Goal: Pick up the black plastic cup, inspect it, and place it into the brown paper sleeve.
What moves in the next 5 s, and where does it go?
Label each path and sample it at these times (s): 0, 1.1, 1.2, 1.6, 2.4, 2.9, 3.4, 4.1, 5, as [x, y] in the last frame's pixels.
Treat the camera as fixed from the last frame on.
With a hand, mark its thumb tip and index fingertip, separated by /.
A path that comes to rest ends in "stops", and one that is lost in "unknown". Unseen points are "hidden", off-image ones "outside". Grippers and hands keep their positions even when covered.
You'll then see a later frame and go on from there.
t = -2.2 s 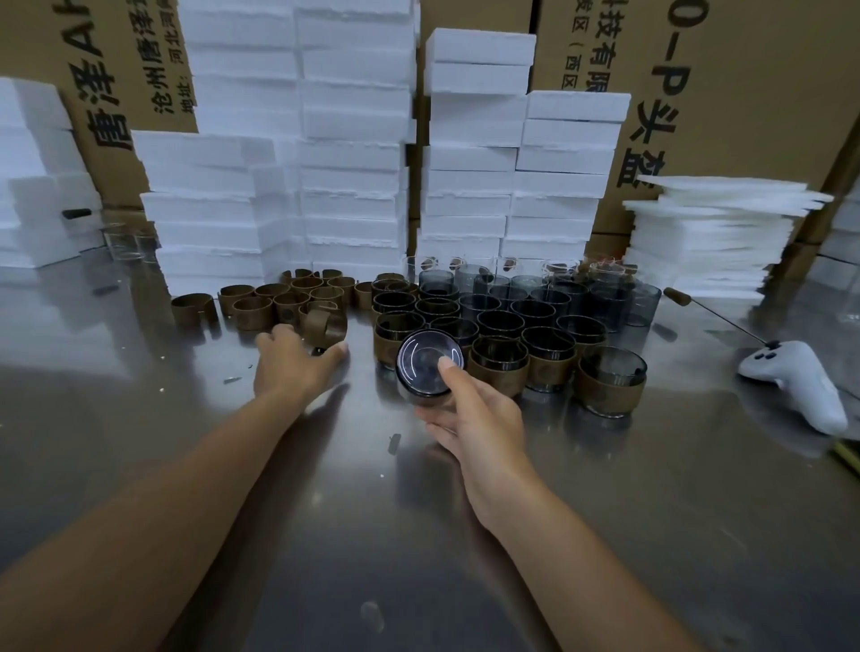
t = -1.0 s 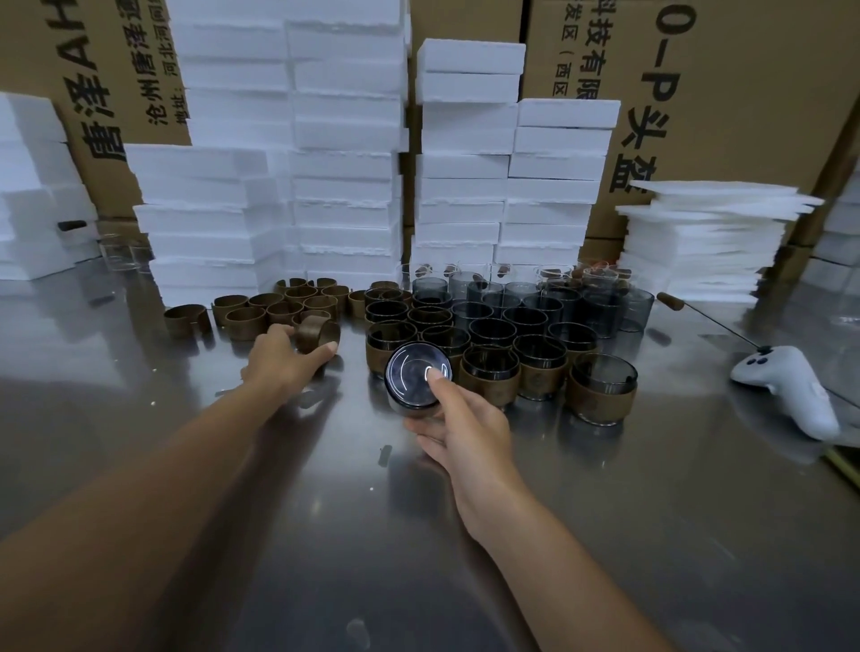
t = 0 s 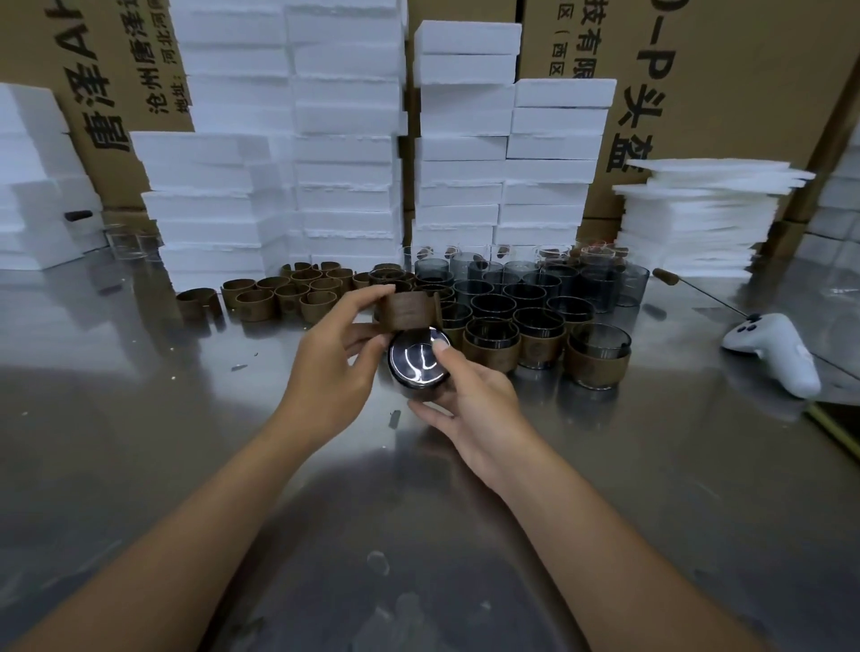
smoky black translucent cup: [419, 362] [430, 371] [430, 372] [430, 362] [429, 356] [425, 345] [423, 344] [423, 338] [435, 337]
brown paper sleeve: [407, 311] [428, 334] [428, 334] [432, 330] [429, 333] [425, 333] [423, 345] [422, 347] [435, 338]
left hand: [381, 338]/[397, 287] [438, 364]/[427, 294] [438, 361]/[428, 295] [426, 328]/[435, 317] [400, 309]/[441, 321] [407, 322]/[426, 317] [402, 322]/[429, 327] [395, 327]/[424, 324] [401, 350]/[419, 324]
right hand: [428, 342]/[412, 353] [462, 310]/[417, 331] [448, 318]/[422, 334] [448, 322]/[424, 330] [451, 324]/[429, 322] [456, 315]/[419, 333] [455, 319]/[423, 336] [447, 323]/[422, 335] [418, 344]/[453, 309]

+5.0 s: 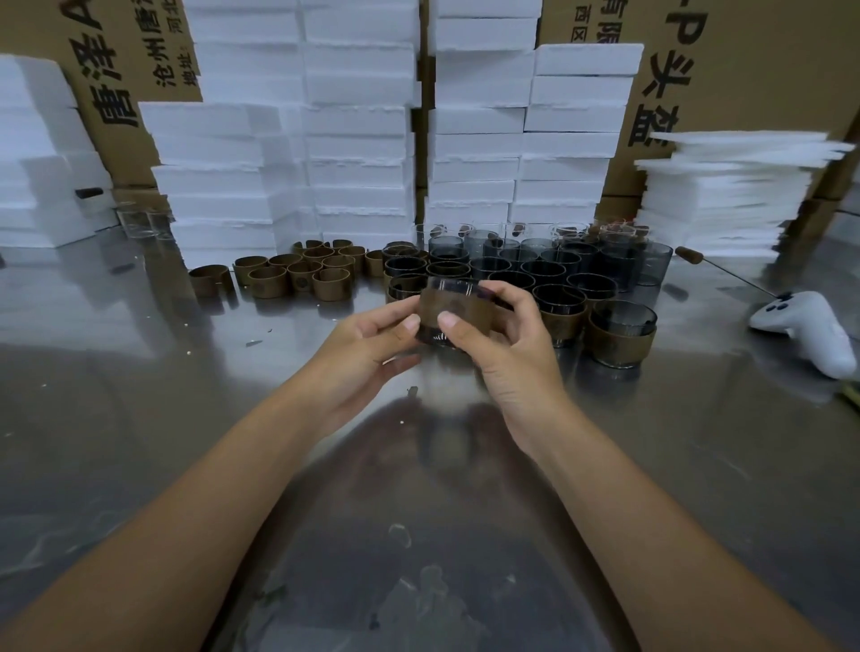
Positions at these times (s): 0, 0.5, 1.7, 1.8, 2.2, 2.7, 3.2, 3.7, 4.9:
smoky black translucent cup: [454, 311] [498, 342] [546, 321] [541, 314] hidden hidden hidden hidden [541, 330]
brown paper sleeve: [454, 312] [495, 354] [543, 334] [539, 325] hidden hidden hidden hidden [540, 339]
smoky black translucent cup: [446, 249] [446, 249] [446, 249] [446, 249] [439, 247] [429, 262] [431, 257] [415, 229] [421, 309]
left hand: [420, 324]/[437, 298] [416, 336]/[431, 313] [405, 323]/[418, 304] [400, 321]/[410, 301] [392, 317]/[398, 302] [393, 318]/[400, 303] [392, 321]/[399, 305] [392, 321]/[400, 305] [412, 304]/[402, 285]
right hand: [438, 317]/[474, 282] [462, 345]/[514, 295] [529, 324]/[572, 287] [521, 306]/[547, 271] [428, 239]/[423, 228] [426, 255]/[407, 251] [419, 258]/[420, 259] [415, 213]/[416, 215] [388, 334]/[408, 294]

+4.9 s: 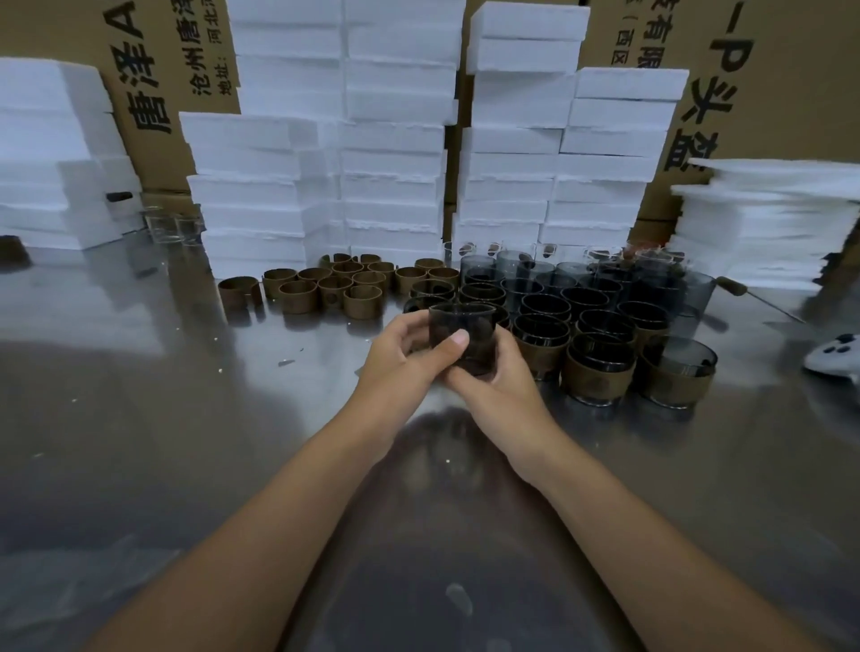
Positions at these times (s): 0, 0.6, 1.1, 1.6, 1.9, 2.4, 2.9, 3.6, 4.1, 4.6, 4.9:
smoky black translucent cup: [462, 337] [480, 346] [486, 338] [468, 346] [463, 348] [466, 356] [481, 350] [474, 349] [478, 354] [490, 344] [477, 346]
left hand: [461, 336]/[448, 313] [476, 342]/[481, 297] [461, 340]/[467, 298] [456, 332]/[455, 294] [449, 327]/[453, 292] [469, 333]/[481, 301] [460, 317]/[490, 310] [446, 321]/[462, 299] [481, 332]/[500, 312] [465, 322]/[473, 308] [493, 362]/[464, 307]
right hand: [434, 365]/[453, 323] [440, 355]/[474, 330] [444, 344]/[478, 315] [431, 366]/[470, 314] [423, 370]/[457, 319] [423, 378]/[446, 337] [436, 362]/[467, 336] [431, 372]/[455, 338] [429, 368]/[453, 336] [442, 359]/[467, 334] [438, 365]/[463, 328]

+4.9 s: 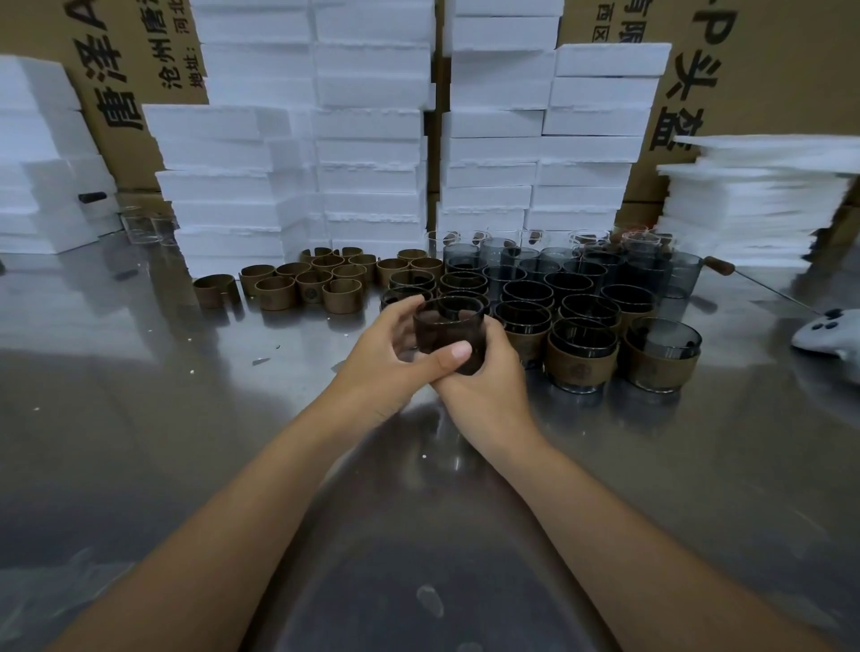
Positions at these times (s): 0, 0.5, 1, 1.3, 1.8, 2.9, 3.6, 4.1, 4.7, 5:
smoky black translucent cup: [450, 335] [421, 320] [460, 335] [450, 333] [446, 331] [443, 329] [443, 334] [434, 336] [440, 326] [437, 321]
left hand: [467, 350]/[439, 296] [446, 333]/[421, 285] [479, 366]/[457, 300] [465, 361]/[449, 298] [462, 365]/[448, 297] [457, 358]/[442, 294] [464, 338]/[449, 300] [444, 323]/[448, 326] [429, 307]/[457, 314] [419, 304]/[455, 321]
right hand: [413, 357]/[438, 317] [456, 332]/[468, 307] [479, 318]/[438, 315] [475, 313]/[419, 335] [473, 320]/[444, 337] [473, 313]/[432, 344] [474, 304]/[436, 319] [445, 306]/[424, 322] [465, 301]/[437, 314] [459, 293]/[416, 322]

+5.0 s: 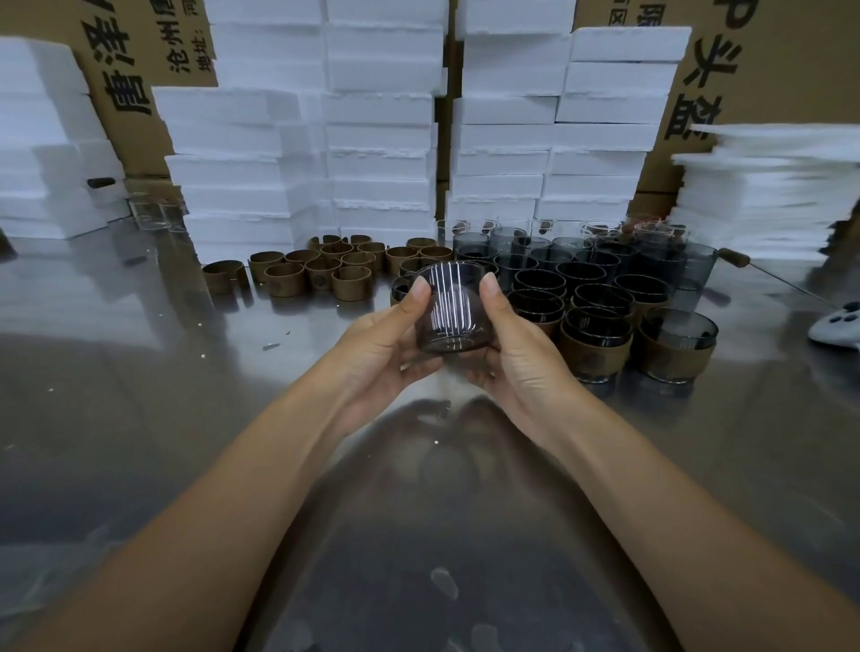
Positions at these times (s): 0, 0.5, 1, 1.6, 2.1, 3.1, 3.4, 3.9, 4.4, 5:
brown paper sleeve: [352, 282] [352, 282] [352, 282] [352, 282] [352, 282] [352, 282] [352, 282] [352, 282] [366, 274] [473, 239]
left hand: [434, 288]/[469, 306] [457, 309]/[455, 308] [434, 292]/[468, 308] [429, 293]/[456, 308] [441, 303]/[463, 317] [452, 314]/[460, 289] [447, 306]/[451, 298] [371, 278]/[377, 262] [354, 287]/[348, 280] [434, 251]/[440, 268]
right hand: [476, 277]/[429, 307] [456, 300]/[441, 303] [479, 292]/[450, 299] [471, 293]/[455, 300] [455, 306]/[436, 309] [484, 278]/[441, 320] [451, 316]/[454, 304] [466, 301]/[453, 322] [470, 297]/[457, 318] [465, 301]/[465, 310]

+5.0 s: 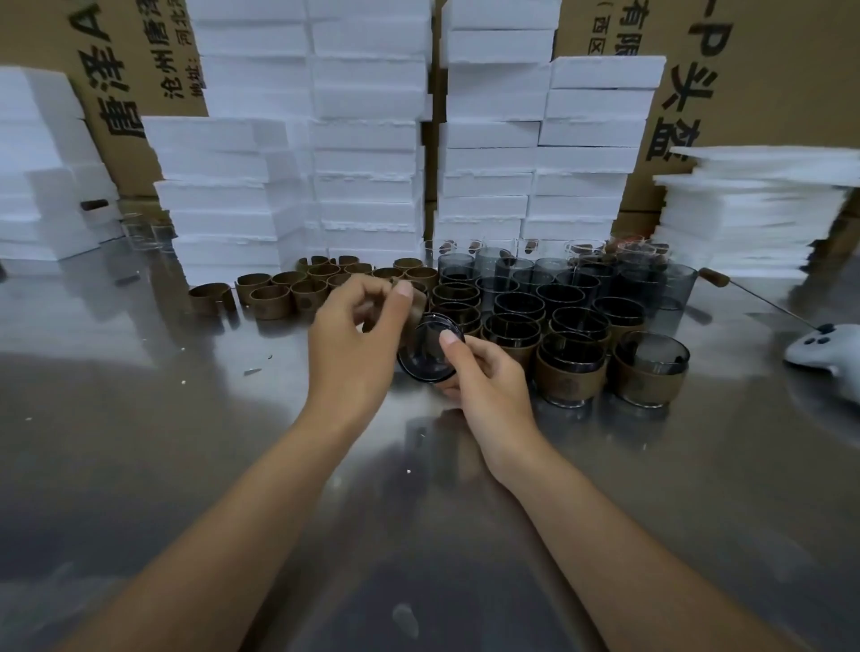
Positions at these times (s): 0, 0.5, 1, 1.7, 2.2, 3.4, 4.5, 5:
smoky black translucent cup: [430, 347] [440, 339] [440, 347] [439, 354] [443, 354] [451, 347] stops
brown paper sleeve: [394, 307] [433, 322] [427, 338] [428, 346] [442, 342] [443, 351] [440, 349] [436, 368]
left hand: [406, 282]/[412, 299] [452, 337]/[409, 264] [467, 355]/[429, 285] [468, 357]/[439, 284] [425, 319]/[442, 290] [431, 323]/[442, 301] [423, 336]/[435, 327] [430, 345]/[436, 327]
right hand: [439, 329]/[442, 336] [456, 323]/[428, 346] [464, 315]/[436, 313] [451, 314]/[421, 317] [458, 320]/[438, 323] [475, 312]/[444, 318] [484, 304]/[441, 331] [471, 315]/[445, 337]

